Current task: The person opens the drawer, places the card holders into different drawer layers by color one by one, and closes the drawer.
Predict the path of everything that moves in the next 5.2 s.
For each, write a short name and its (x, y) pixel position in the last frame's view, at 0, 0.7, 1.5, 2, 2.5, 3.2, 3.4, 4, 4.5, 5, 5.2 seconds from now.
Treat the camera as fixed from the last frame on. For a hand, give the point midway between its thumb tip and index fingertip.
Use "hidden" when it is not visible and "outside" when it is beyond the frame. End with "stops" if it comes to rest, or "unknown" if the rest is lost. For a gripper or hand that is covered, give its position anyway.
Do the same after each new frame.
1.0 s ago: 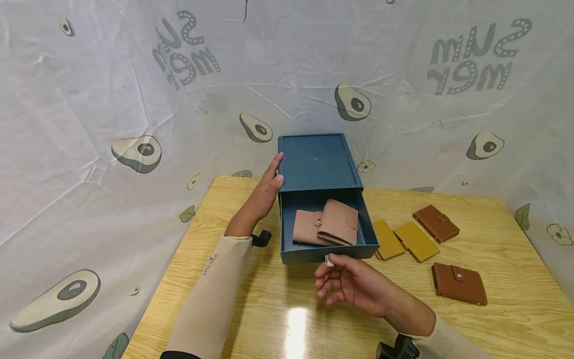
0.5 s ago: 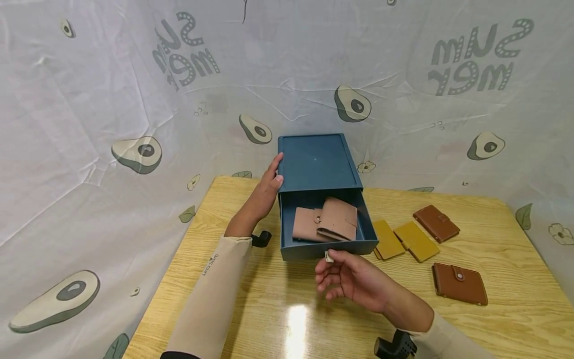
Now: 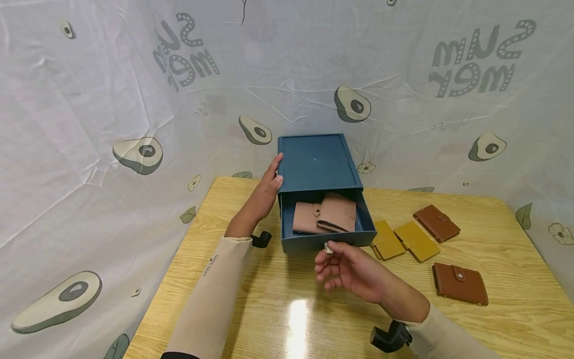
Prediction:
blue upper drawer with white tab: (327, 239) (323, 222) (320, 200) stops
blue lower drawer with white tab: hidden (301, 231) (301, 231) (301, 231) (301, 231) (313, 225) (313, 225) (313, 225) (315, 228) (317, 238) (317, 242)
right hand: (317, 252) (311, 231) (307, 210) (307, 206) (306, 219) (306, 228) (307, 226) (306, 224) (308, 232) (308, 246) (309, 252)

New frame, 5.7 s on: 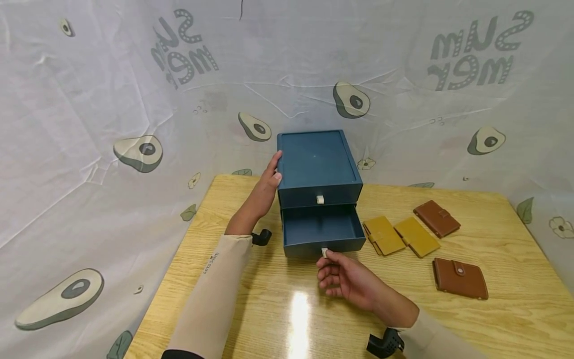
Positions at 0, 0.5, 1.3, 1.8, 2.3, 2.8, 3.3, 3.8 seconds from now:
blue lower drawer with white tab: (324, 247) (324, 249) (324, 250) (324, 249) (323, 250) (325, 254) (325, 254) (324, 265)
right hand: (315, 258) (316, 262) (324, 265) (317, 260) (316, 260) (319, 267) (316, 266) (315, 278)

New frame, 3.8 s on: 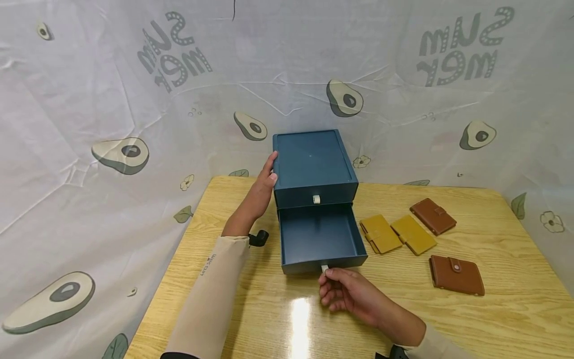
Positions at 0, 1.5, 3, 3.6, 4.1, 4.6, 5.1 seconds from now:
right hand: (315, 276) (405, 266) (421, 272) stops

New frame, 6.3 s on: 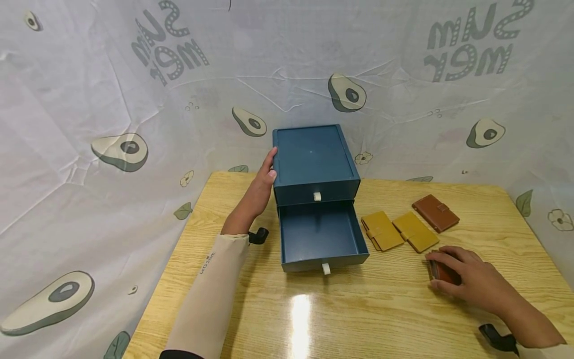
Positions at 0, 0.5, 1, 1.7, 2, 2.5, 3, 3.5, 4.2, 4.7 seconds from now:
brown card holder with silver snap: (451, 272) (449, 272) (446, 274) (438, 285) (436, 283) (432, 275) (428, 268) (422, 265) (414, 263) (411, 262)
right hand: (420, 269) (419, 271) (415, 273) (406, 281) (404, 281) (402, 274) (398, 269) (393, 267) (385, 266) (381, 265)

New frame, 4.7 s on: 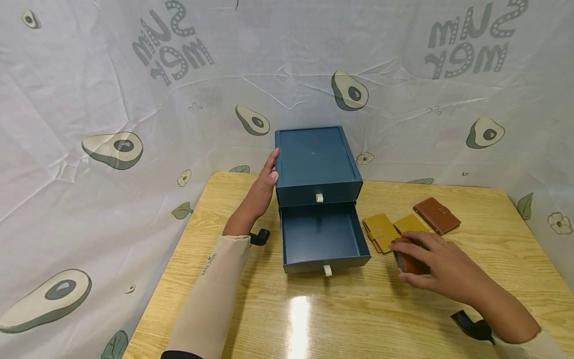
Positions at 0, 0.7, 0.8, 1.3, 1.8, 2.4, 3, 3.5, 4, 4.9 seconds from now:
brown card holder with silver snap: (418, 258) (409, 253) (407, 253) (403, 248) (400, 246) (396, 241) (390, 240) (385, 240) (379, 237) (367, 236)
right hand: (388, 262) (378, 257) (376, 256) (373, 254) (372, 252) (369, 249) (364, 248) (359, 247) (354, 246) (342, 246)

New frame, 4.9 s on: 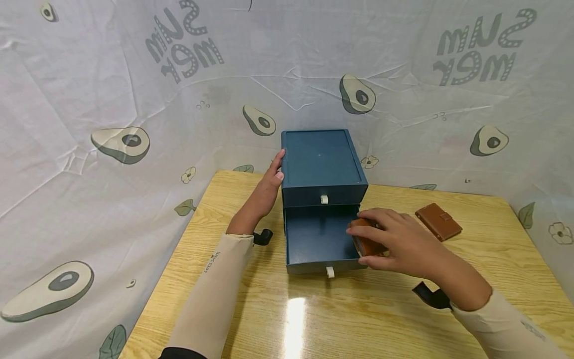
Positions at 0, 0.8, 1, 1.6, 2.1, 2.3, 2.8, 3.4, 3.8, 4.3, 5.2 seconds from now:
brown card holder with silver snap: (372, 238) (361, 239) (358, 238) (351, 238) (338, 243) stops
right hand: (347, 247) (338, 248) (335, 248) (329, 243) (334, 237) (337, 235) (354, 230) (374, 224) (384, 223) (398, 225) (416, 216)

